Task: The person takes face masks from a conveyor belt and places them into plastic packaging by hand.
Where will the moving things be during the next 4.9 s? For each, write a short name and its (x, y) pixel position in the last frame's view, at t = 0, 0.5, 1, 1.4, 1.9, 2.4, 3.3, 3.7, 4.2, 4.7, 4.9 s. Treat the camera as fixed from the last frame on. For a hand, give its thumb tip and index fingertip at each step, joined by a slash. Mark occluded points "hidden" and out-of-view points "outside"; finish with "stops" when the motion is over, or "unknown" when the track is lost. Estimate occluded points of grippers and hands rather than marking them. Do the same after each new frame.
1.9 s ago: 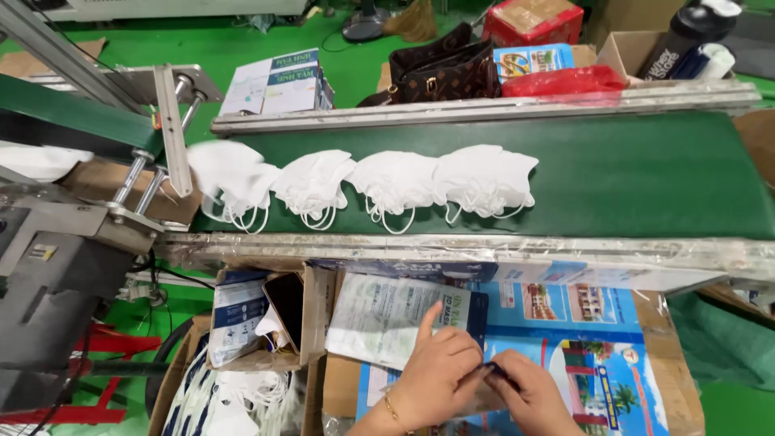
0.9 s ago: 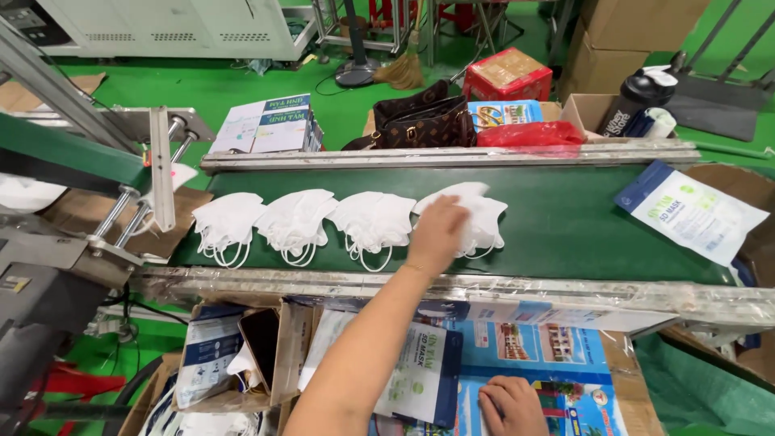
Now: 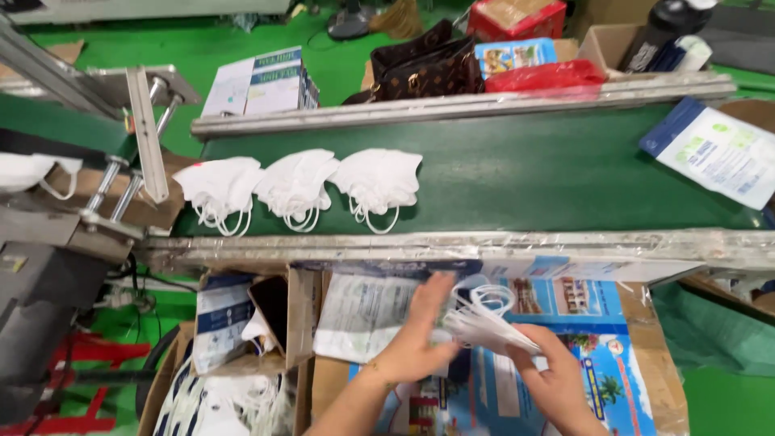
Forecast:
stack of white face masks: (489, 326) (495, 343) (523, 323) (483, 369) (509, 340) hidden hidden hidden hidden hidden hidden
white and navy mask pouch: (378, 317) (378, 317) (393, 311) (383, 310) (423, 327) (458, 380) (433, 404) (622, 205) (621, 181) stops
stack of white face masks: (378, 180) (378, 180) (378, 180) (378, 180) (378, 180) (378, 180) (378, 180) (378, 180) (457, 169) (456, 307) (451, 329)
left hand: (454, 344)/(449, 281) (454, 341)/(471, 313) (457, 343)/(456, 327) (462, 326)/(451, 324) (484, 354)/(477, 351) (467, 339)/(468, 339) (463, 363)/(457, 357) (457, 259)/(448, 230) (471, 188)/(476, 161) (454, 326)/(448, 284) (444, 345)/(414, 269)
right hand: (507, 347)/(517, 323) (504, 362)/(500, 340) (539, 350)/(532, 316) (499, 380)/(494, 360) (500, 358)/(497, 354) (479, 391)/(477, 371) (495, 377)/(496, 369) (564, 309)/(562, 284) (490, 355)/(492, 335) (501, 323)/(505, 300) (491, 352)/(498, 325)

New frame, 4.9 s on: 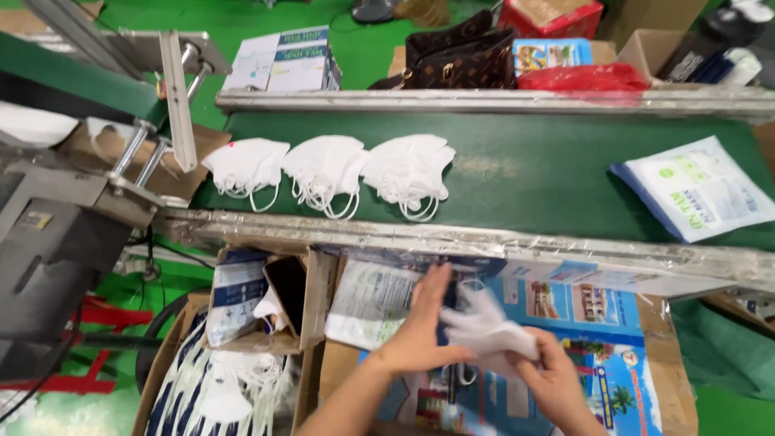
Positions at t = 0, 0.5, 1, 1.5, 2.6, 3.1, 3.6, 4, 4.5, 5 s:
stack of white face masks: (490, 332) (496, 348) (491, 359) (545, 344) (482, 346) (496, 356) hidden hidden hidden hidden
white and navy mask pouch: (381, 305) (381, 305) (381, 305) (386, 305) (400, 314) (448, 360) (457, 366) (455, 394) (489, 385) outside
stack of white face masks: (408, 170) (408, 170) (408, 170) (408, 170) (408, 170) (408, 170) (408, 170) (408, 170) (408, 170) (504, 185)
left hand: (470, 344)/(443, 265) (486, 380)/(494, 314) (480, 365)/(509, 322) (430, 329)/(430, 311) (458, 343)/(450, 331) (469, 336)/(466, 321) (462, 331)/(455, 329) (479, 380)/(471, 366) (477, 352)/(474, 337) (535, 230)/(515, 171)
right hand: (511, 354)/(519, 327) (505, 368)/(510, 341) (486, 370)/(486, 350) (560, 343)/(556, 328) (483, 348)/(489, 342) (489, 377)/(481, 359) (484, 382)/(488, 354) (491, 387)/(491, 357) (520, 375)/(515, 353) (512, 355)/(517, 338)

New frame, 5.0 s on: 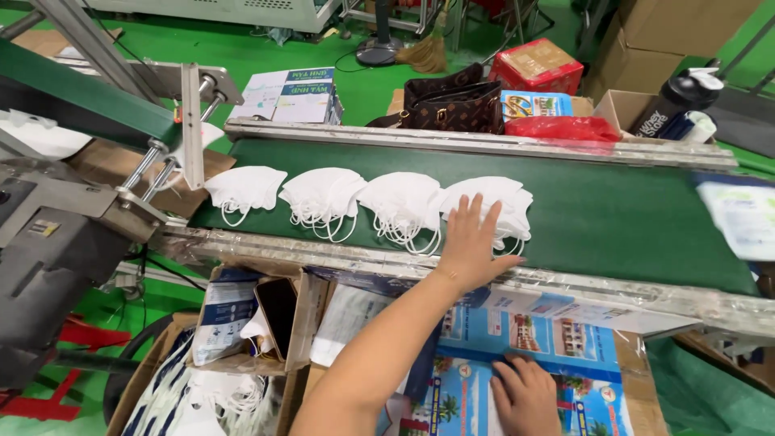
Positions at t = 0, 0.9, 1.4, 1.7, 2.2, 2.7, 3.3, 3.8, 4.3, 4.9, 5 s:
stack of white face masks: (488, 207) (486, 337) (479, 355) (475, 371) (500, 361) (455, 388) (475, 366) hidden hidden hidden hidden
white and navy mask pouch: (361, 327) (361, 327) (361, 327) (361, 327) (377, 324) (380, 325) (423, 354) (429, 386) (446, 378) (445, 402) (444, 407)
left hand: (519, 254)/(501, 200) (458, 348)/(466, 329) (454, 396)/(474, 328) (456, 392)/(477, 332) (424, 357)/(421, 349) (423, 333)/(413, 336) (448, 351)/(444, 339) (455, 366)/(452, 364) (443, 354)/(440, 348) (455, 394)/(457, 382) (454, 394)/(457, 381)
right hand: (498, 378)/(502, 362) (511, 357)/(532, 330) (477, 381)/(507, 339) (465, 390)/(476, 351) (531, 372)/(526, 352) (465, 400)/(462, 380) (466, 385)/(460, 381) (472, 419)/(471, 409) (477, 400)/(476, 391) (472, 393)/(464, 380) (472, 391)/(465, 379)

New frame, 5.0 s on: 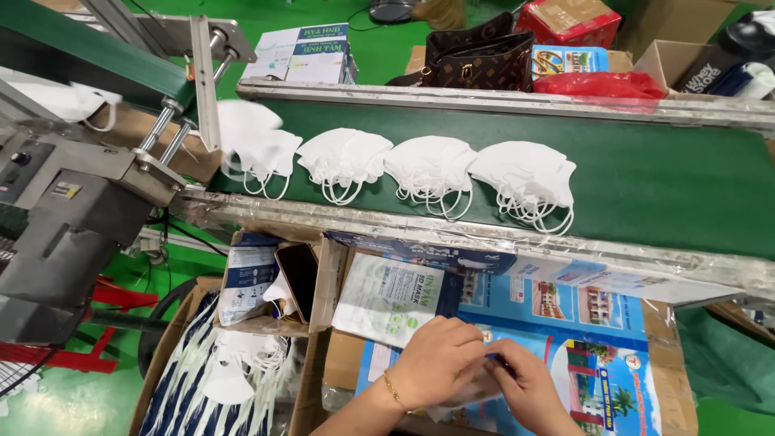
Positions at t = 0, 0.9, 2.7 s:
white and navy mask pouch: (475, 380) (643, 188) hidden
left hand: (479, 365)/(483, 353) outside/(481, 428) outside/(470, 425)
right hand: (494, 362)/(487, 350) (487, 420)/(469, 402) (533, 397)/(518, 385)

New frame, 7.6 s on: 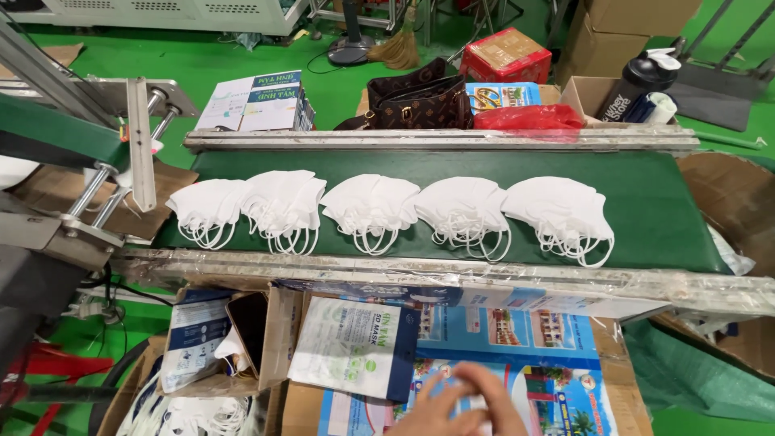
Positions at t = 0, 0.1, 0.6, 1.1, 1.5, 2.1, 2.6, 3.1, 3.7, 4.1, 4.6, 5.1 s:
stack of white face masks: (558, 212) (558, 212) (565, 212) (564, 250) (467, 351) (460, 394) (459, 368) (445, 388) (447, 369) (455, 378) stops
white and navy mask pouch: (354, 348) (354, 348) (354, 348) (354, 348) (354, 348) (339, 336) (341, 333) (339, 339) (379, 362) (407, 396) (408, 398) (395, 391)
left hand: (478, 423)/(482, 411) (471, 395)/(474, 381) (580, 251)/(571, 201) (531, 266)/(535, 234) (431, 363)/(424, 298) (396, 361)/(406, 335) (389, 348)/(385, 336) (391, 340)/(382, 344) (424, 382)/(415, 379) (300, 346)/(354, 328) outside/(439, 406) outside
right hand: (460, 414)/(458, 377) (488, 395)/(494, 359) (477, 405)/(481, 395) (493, 388)/(494, 369) (485, 368)/(487, 347) (477, 410)/(463, 390) (474, 392)/(473, 357) (483, 397)/(462, 377) (446, 381)/(447, 369) (449, 409)/(437, 395) (455, 416)/(450, 406) (451, 412)/(442, 402)

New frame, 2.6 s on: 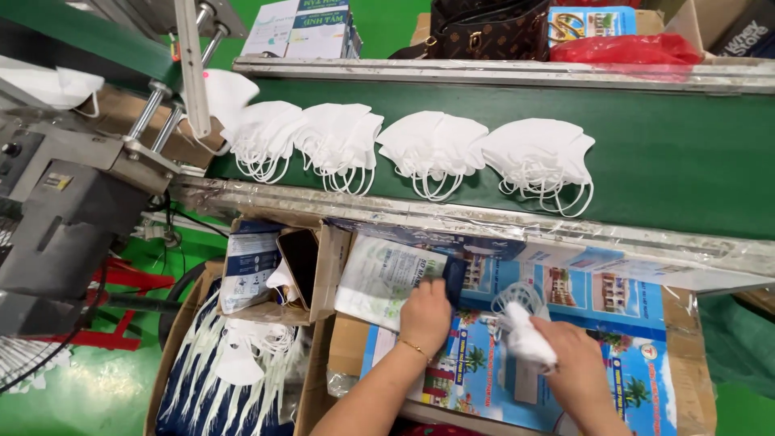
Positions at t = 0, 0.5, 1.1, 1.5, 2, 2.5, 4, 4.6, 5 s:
stack of white face masks: (526, 332) (512, 351) (512, 331) (518, 340) (516, 341) (518, 345) hidden hidden hidden
white and navy mask pouch: (398, 283) (400, 291) (443, 318) (467, 352) (465, 353) (463, 350) (500, 388) outside outside
stack of white face masks: (538, 156) (538, 156) (538, 156) (538, 156) (538, 156) (538, 156) (538, 156) (660, 168) (666, 202)
left hand: (445, 302)/(442, 290) (451, 296)/(442, 298) (488, 342)/(479, 338) (374, 299)/(430, 286) outside/(521, 376) outside/(495, 406) (502, 356)/(505, 347) (675, 210)/(665, 162) (622, 212)/(637, 185)
right hand: (537, 355)/(539, 321) (549, 363)/(528, 341) (507, 341)/(508, 329) (506, 368)/(494, 353) (510, 374)/(504, 364) (508, 371)/(499, 360) (527, 366)/(522, 354) (557, 353)/(560, 339) (611, 346)/(595, 325)

